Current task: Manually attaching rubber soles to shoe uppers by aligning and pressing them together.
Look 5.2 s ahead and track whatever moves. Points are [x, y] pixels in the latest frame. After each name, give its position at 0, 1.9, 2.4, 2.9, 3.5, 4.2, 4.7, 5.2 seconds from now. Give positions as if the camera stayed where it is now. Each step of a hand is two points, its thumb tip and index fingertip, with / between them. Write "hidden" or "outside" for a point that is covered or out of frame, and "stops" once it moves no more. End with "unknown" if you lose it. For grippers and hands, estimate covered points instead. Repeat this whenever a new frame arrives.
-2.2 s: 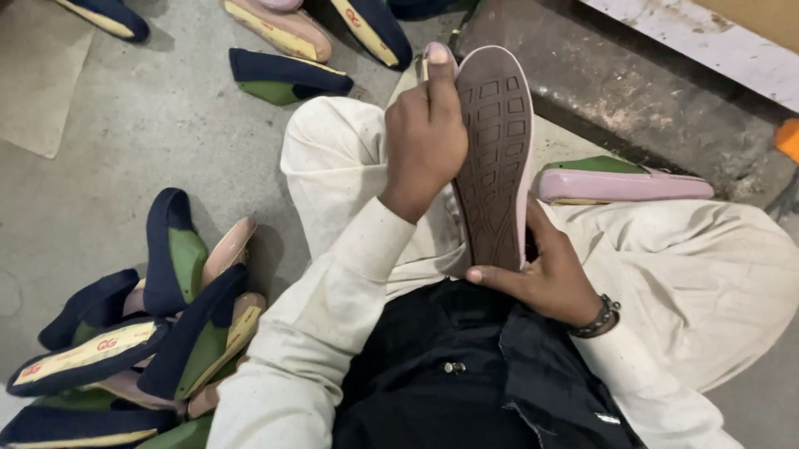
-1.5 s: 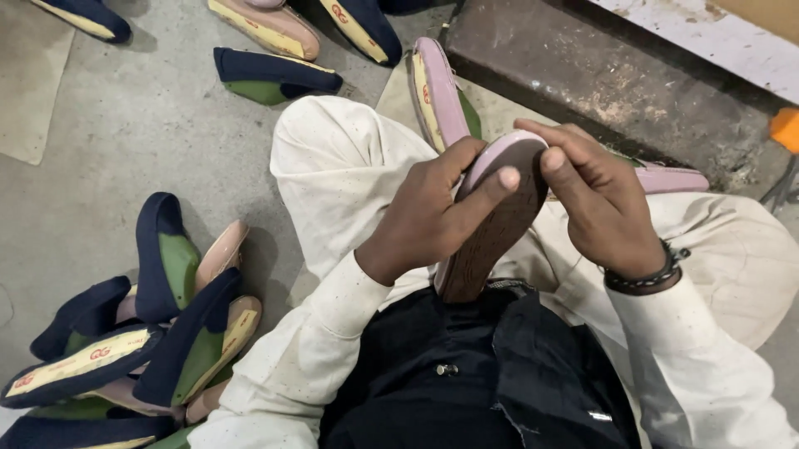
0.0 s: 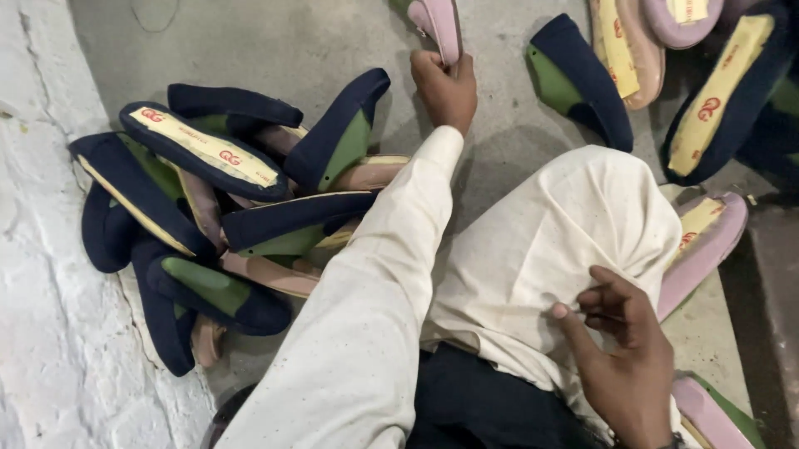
pink loafer with brown sole: [437, 25] [588, 93] [588, 93] [588, 93] [588, 93] hidden hidden hidden
pink shoe upper on green last: [714, 418] [714, 418] [714, 418] [714, 418] [714, 418] [714, 418] [714, 418] outside
left hand: [464, 56]/[441, 65] outside outside outside outside outside outside outside
right hand: [561, 309]/[595, 272] outside unknown

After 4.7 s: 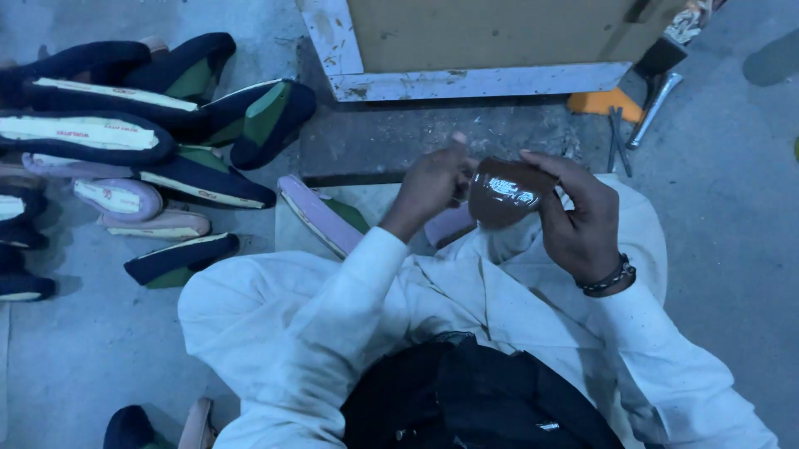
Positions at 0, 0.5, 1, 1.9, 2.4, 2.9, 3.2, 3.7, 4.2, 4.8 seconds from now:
pink shoe upper on green last: [452, 224] [515, 200] [301, 245] [249, 290] [255, 279] [252, 284] [249, 292] [326, 329] [321, 330] [313, 327]
brown rubber sole: [509, 193] [571, 211] [413, 253] [329, 300] [318, 305] [311, 317] [297, 324] [348, 316] [328, 331] [320, 334]
left hand: [457, 146]/[481, 172] [522, 210]/[512, 179] [277, 221]/[260, 186] [208, 268]/[242, 227] [251, 252]/[253, 222] [262, 257]/[249, 237] [230, 269]/[224, 254] [328, 426]/[280, 365] [324, 426]/[287, 367] [318, 428]/[285, 369]
right hand: [539, 179]/[526, 158] [600, 194]/[577, 184] [427, 224]/[418, 206] [326, 275]/[319, 228] [329, 273]/[321, 228] [319, 287]/[310, 242] [310, 305]/[296, 253] [365, 261]/[365, 219] [335, 277]/[337, 240] [321, 276]/[324, 244]

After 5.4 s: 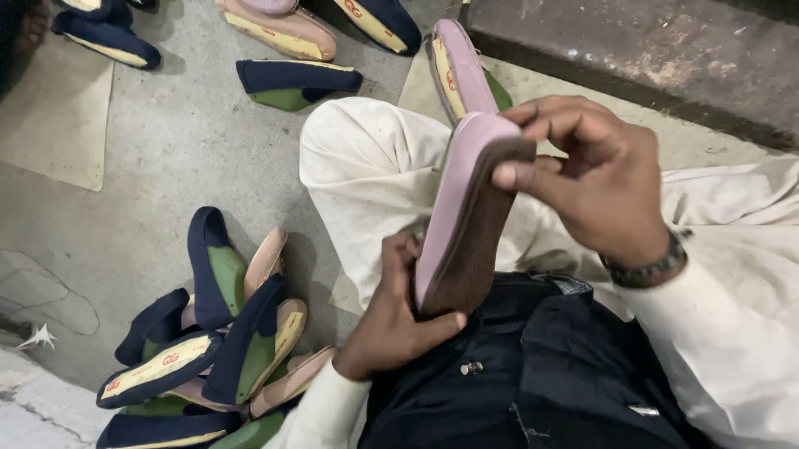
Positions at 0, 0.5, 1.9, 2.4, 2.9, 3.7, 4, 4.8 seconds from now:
pink shoe upper on green last: [459, 206] [457, 224] [469, 215] [470, 222] [480, 209] [498, 208] [498, 210] [512, 216]
brown rubber sole: [478, 227] [459, 259] [445, 218] [452, 227] [464, 214] [483, 219] [486, 222] [511, 235]
left hand: [461, 308]/[421, 242] [481, 235]/[457, 143] [474, 238]/[465, 197] [486, 252]/[447, 201] [486, 256]/[451, 194] [480, 217]/[463, 139] [502, 221]/[465, 154] [521, 179]/[514, 158]
right hand: [495, 173]/[515, 141] [482, 223]/[500, 213] [495, 240]/[481, 184] [496, 280]/[504, 228] [441, 120]/[461, 112] [523, 267]/[532, 240] [511, 245]/[536, 241] [511, 208]/[528, 176]

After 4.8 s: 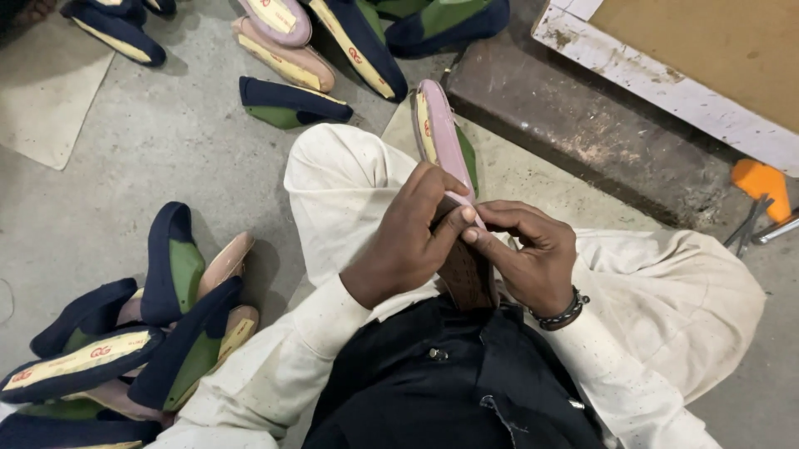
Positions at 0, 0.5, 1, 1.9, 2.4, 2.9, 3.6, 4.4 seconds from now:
pink shoe upper on green last: [464, 237] [487, 242] [507, 243] [493, 243] [506, 248] [509, 246] [211, 137] [114, 147]
brown rubber sole: [462, 252] [486, 252] [501, 245] [495, 242] [508, 250] [511, 251] [224, 134] hidden
left hand: [474, 205]/[471, 190] [461, 172]/[464, 209] [489, 139]/[480, 189] [465, 151]/[485, 184] [517, 176]/[524, 170] [537, 207]/[525, 182] [183, 161]/[184, 182] [260, 144]/[254, 146]
right hand: [464, 233]/[480, 208] [533, 178]/[492, 198] [538, 183]/[513, 191] [490, 267]/[525, 191] [524, 217]/[538, 170] [540, 197]/[531, 173] [420, 234]/[412, 201] [389, 229]/[388, 214]

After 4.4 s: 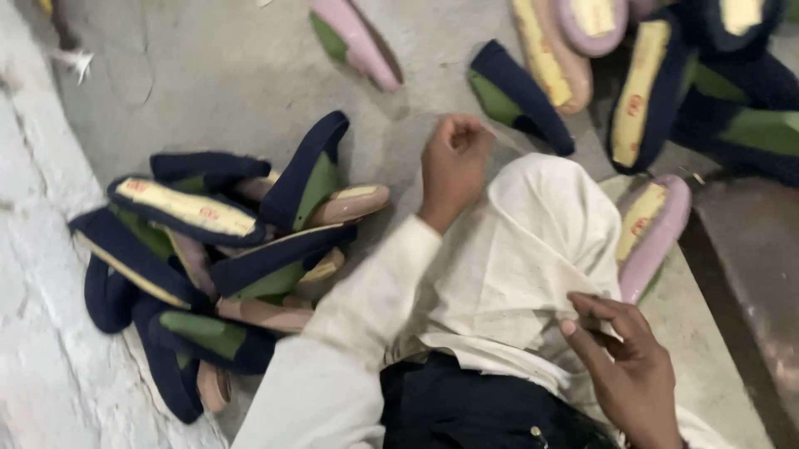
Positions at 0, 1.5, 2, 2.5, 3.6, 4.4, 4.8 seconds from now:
pink shoe upper on green last: [649, 237] [649, 237] [649, 237] [649, 237] [649, 237] outside [671, 331]
brown rubber sole: hidden hidden hidden hidden [751, 437] outside outside
left hand: [485, 133]/[475, 129] outside outside outside [746, 352]/[707, 331] outside [766, 339]/[761, 231]

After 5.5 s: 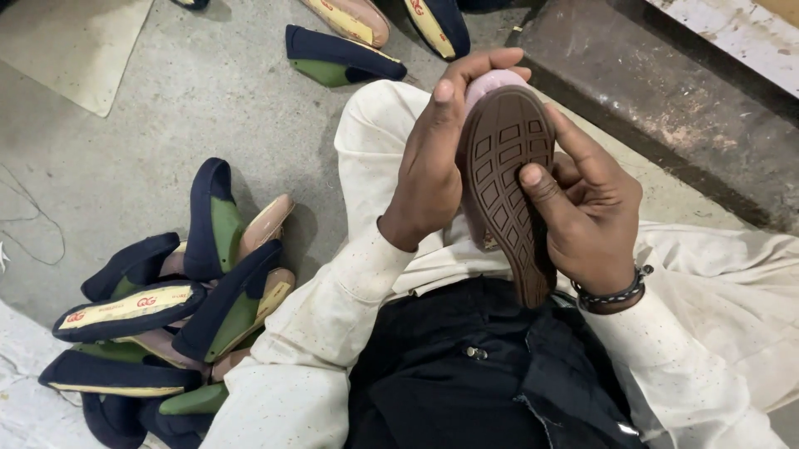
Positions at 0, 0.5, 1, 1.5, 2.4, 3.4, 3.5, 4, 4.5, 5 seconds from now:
pink shoe upper on green last: [481, 152] [488, 152] [487, 155] [479, 159] [443, 206] [467, 210] [467, 209] [465, 210] [492, 197] [503, 209]
brown rubber sole: [512, 193] [521, 198] [519, 201] [505, 200] [508, 208] [493, 224] [489, 223] [481, 219] [491, 233] [494, 243]
left hand: [444, 83]/[515, 60] [532, 113]/[532, 70] [525, 105]/[533, 79] [490, 107]/[513, 79] [413, 278]/[370, 251] [462, 302]/[441, 225] [460, 301]/[440, 225] [456, 296]/[437, 223] [513, 234]/[511, 139] [527, 207]/[539, 135]
right hand: [528, 170]/[552, 108] [533, 175]/[559, 112] [531, 178]/[556, 117] [520, 185]/[537, 125] [579, 164]/[625, 99] [524, 172]/[547, 142] [520, 170]/[541, 142] [509, 165]/[519, 132] [515, 204]/[545, 169] [535, 208]/[559, 195]

